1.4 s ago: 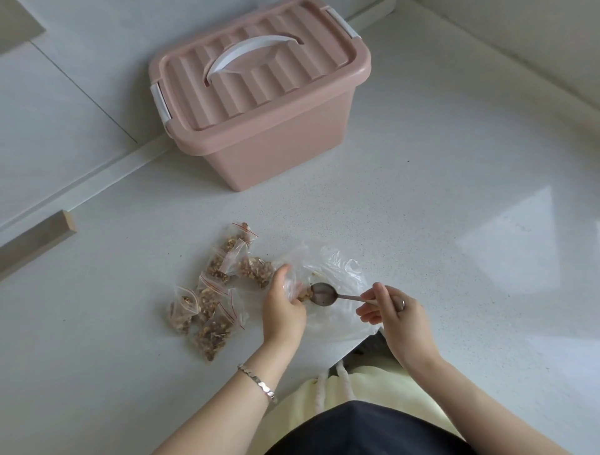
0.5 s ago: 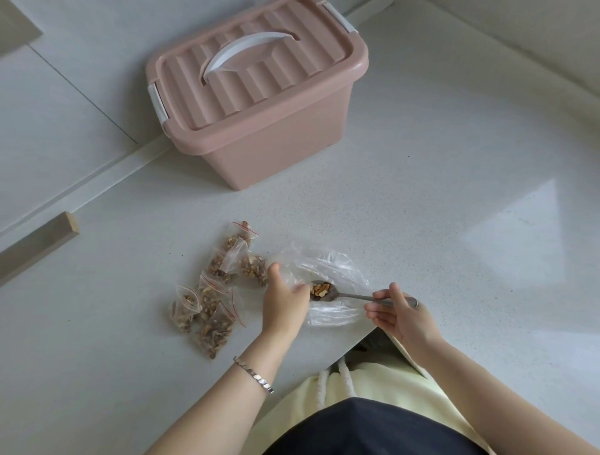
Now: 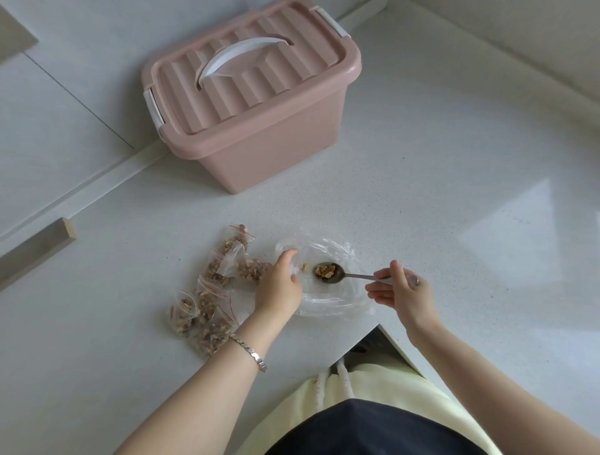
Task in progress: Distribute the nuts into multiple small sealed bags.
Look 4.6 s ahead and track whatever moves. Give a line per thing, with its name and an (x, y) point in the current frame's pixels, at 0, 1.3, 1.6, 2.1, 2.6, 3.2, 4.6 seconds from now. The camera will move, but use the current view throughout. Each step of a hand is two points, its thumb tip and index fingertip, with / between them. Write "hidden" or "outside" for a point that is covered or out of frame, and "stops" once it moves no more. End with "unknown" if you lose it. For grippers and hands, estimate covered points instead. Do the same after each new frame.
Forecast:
metal spoon: (361, 277) (405, 256) (386, 263) (368, 277) (376, 278) (338, 284) hidden
large clear plastic bag: (323, 277) (344, 256) stops
small zip bag of nuts: hidden hidden (261, 304) (267, 306) (280, 295) (291, 292) (325, 256)
left hand: (288, 276)/(297, 249) (296, 255)/(310, 243) (228, 306)/(220, 286) (245, 312)/(241, 305) (289, 316)/(282, 285) (312, 311)/(297, 304) (303, 251)/(306, 254)
right hand: (392, 261)/(373, 276) (458, 242)/(424, 259) (439, 245)/(408, 264) (417, 254)/(388, 276) (424, 256)/(394, 277) (373, 258)/(351, 282) (327, 276)/(333, 250)

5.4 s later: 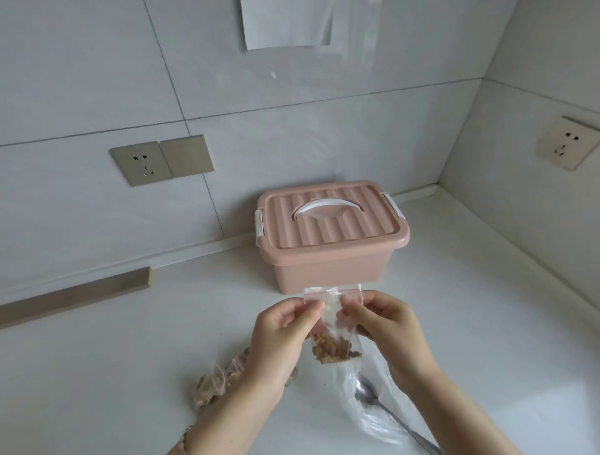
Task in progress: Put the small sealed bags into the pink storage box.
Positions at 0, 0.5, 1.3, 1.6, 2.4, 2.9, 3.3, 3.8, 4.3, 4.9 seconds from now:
small zip bag of nuts: (334, 328) (273, 325) (313, 347) (313, 366) (280, 375) stops
small zip bag of nuts: (279, 368) (279, 368) hidden hidden (275, 367) (285, 373) (293, 398) (292, 407) (298, 411) (298, 426)
left hand: (323, 302)/(328, 308) (272, 291)/(272, 300) (315, 327)/(317, 335) (304, 358)/(300, 364) (268, 357)/(262, 355) (278, 368)/(275, 373) (308, 378)/(314, 372) (309, 383)/(310, 378) (311, 391)/(309, 389) (314, 413)/(315, 404)
right hand: (341, 298)/(338, 309) (284, 299)/(281, 305) (320, 333)/(318, 342) (323, 360)/(324, 367) (318, 378)/(312, 366) (280, 379)/(280, 363) (300, 380)/(301, 382) (311, 383)/(309, 390) (310, 389)/(307, 392) (308, 410)/(303, 416)

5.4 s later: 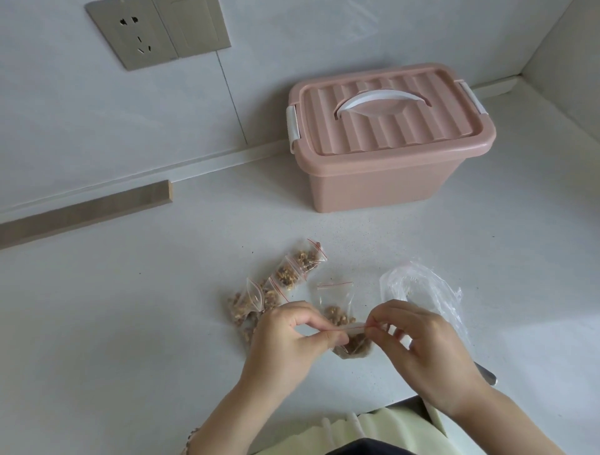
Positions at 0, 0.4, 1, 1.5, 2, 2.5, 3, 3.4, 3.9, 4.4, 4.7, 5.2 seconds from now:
small zip bag of nuts: (352, 341) (343, 284) (352, 283) stops
small zip bag of nuts: (244, 302) (260, 298) (258, 290) (340, 321) (363, 353) (356, 350) (355, 346) (357, 350) (359, 347) (373, 337) (362, 338) (357, 341)
left hand: (351, 336)/(342, 338) (276, 303)/(280, 281) (263, 293)/(253, 296) (375, 339)/(349, 285) (387, 332)/(378, 321) (369, 330)/(374, 320) (371, 329)/(376, 319) (372, 326)/(385, 329) (370, 330)/(378, 327) (352, 325)/(359, 321) (346, 319)/(355, 327) (354, 330)/(354, 331)
right hand: (367, 330)/(362, 341) (351, 271)/(349, 272) (338, 301)/(328, 276) (357, 337)/(350, 337) (373, 332)/(382, 305) (377, 332)/(378, 337) (384, 333)/(375, 337) (377, 332)/(378, 334) (369, 328)/(371, 332) (385, 323)/(384, 330) (377, 331)/(376, 336) (363, 330)/(355, 331)

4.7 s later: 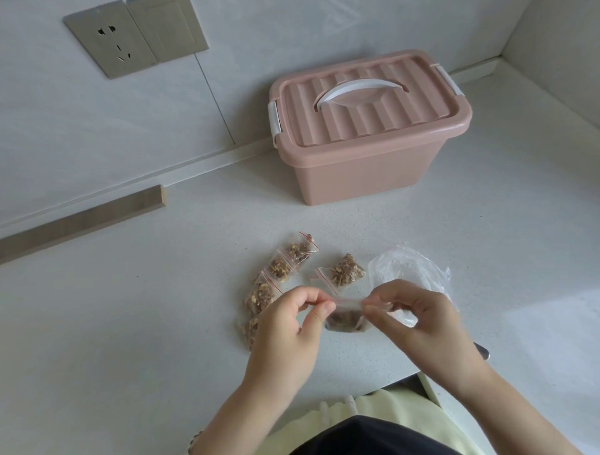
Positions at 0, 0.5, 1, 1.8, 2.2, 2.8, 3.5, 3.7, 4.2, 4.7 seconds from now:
small zip bag of nuts: (346, 316) (340, 320) (319, 319) (325, 302) stops
small zip bag of nuts: (251, 329) (251, 329) (251, 329) (276, 327) (311, 309) (332, 325) (328, 333) (328, 334) (336, 339) (340, 339)
left hand: (330, 299)/(337, 306) (336, 308)/(338, 310) (303, 313)/(309, 318) (283, 342)/(271, 324) (334, 332)/(308, 299) (337, 313)/(342, 308) (332, 309)/(340, 303) (333, 310)/(338, 304) (342, 316)/(347, 304) (345, 317)/(350, 312)
right hand: (360, 309)/(358, 313) (346, 308)/(339, 311) (331, 310)/(335, 312) (304, 315)/(304, 301) (323, 307)/(322, 305) (335, 314)/(337, 314) (345, 307)/(347, 312) (349, 310)/(349, 317) (343, 311)/(346, 319) (344, 314)/(347, 320)

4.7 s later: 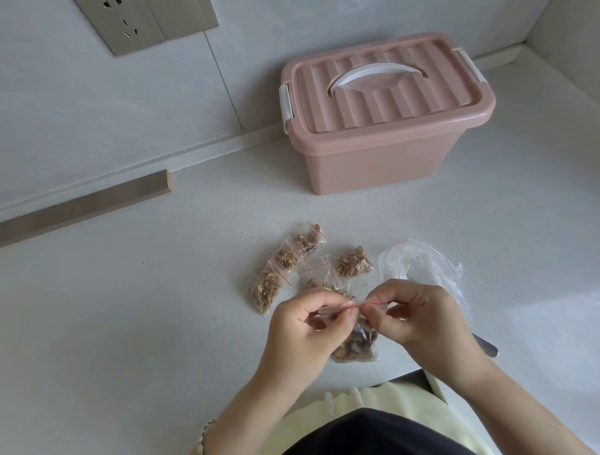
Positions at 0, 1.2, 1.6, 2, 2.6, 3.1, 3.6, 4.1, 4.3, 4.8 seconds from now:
small zip bag of nuts: (353, 334) (347, 340) (346, 341) (350, 344) (356, 340) (338, 337) (334, 339) (336, 275) (350, 230) (349, 245)
small zip bag of nuts: (266, 288) (266, 288) (266, 288) (266, 288) (266, 288) (266, 288) (266, 288) (266, 288) (269, 280) (289, 290)
left hand: (359, 312)/(363, 306) (325, 311)/(335, 301) (323, 302)/(326, 302) (343, 315)/(341, 307) (347, 309)/(349, 302) (342, 320)/(343, 321) (325, 318)/(328, 317) (293, 290)/(288, 281) (284, 290)/(253, 257) (307, 303)/(297, 293)
right hand: (356, 309)/(360, 315) (353, 308)/(355, 321) (353, 305)/(356, 322) (351, 312)/(353, 324) (357, 302)/(359, 313) (338, 324)/(333, 321) (350, 323)/(348, 322) (351, 263)/(355, 266) (355, 235)/(359, 242) (307, 301)/(307, 282)

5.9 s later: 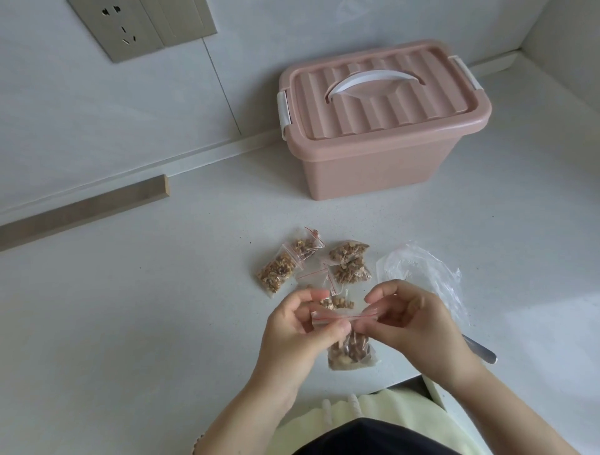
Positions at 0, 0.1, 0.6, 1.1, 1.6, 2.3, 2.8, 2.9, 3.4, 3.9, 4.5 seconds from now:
small zip bag of nuts: (350, 342) (349, 341) (346, 346) (349, 347) (360, 347) (371, 348) (369, 346) (368, 346) (359, 356) (354, 353) (348, 338)
left hand: (351, 328)/(335, 302) (359, 321)/(358, 312) (347, 323)/(352, 312) (347, 321)/(355, 311) (367, 326)/(360, 315) (347, 325)/(351, 318) (353, 326)/(353, 326) (350, 328)/(354, 328) (349, 335)/(353, 337) (350, 337)/(356, 320) (332, 317)/(334, 326)
right hand: (352, 328)/(363, 306) (357, 330)/(362, 306) (365, 320)/(366, 330) (356, 315)/(358, 320) (358, 319)/(351, 321) (371, 318)/(367, 322) (370, 320)/(365, 322) (370, 321)/(364, 321) (355, 332)/(351, 334) (346, 336)/(344, 337) (355, 329)/(348, 312)

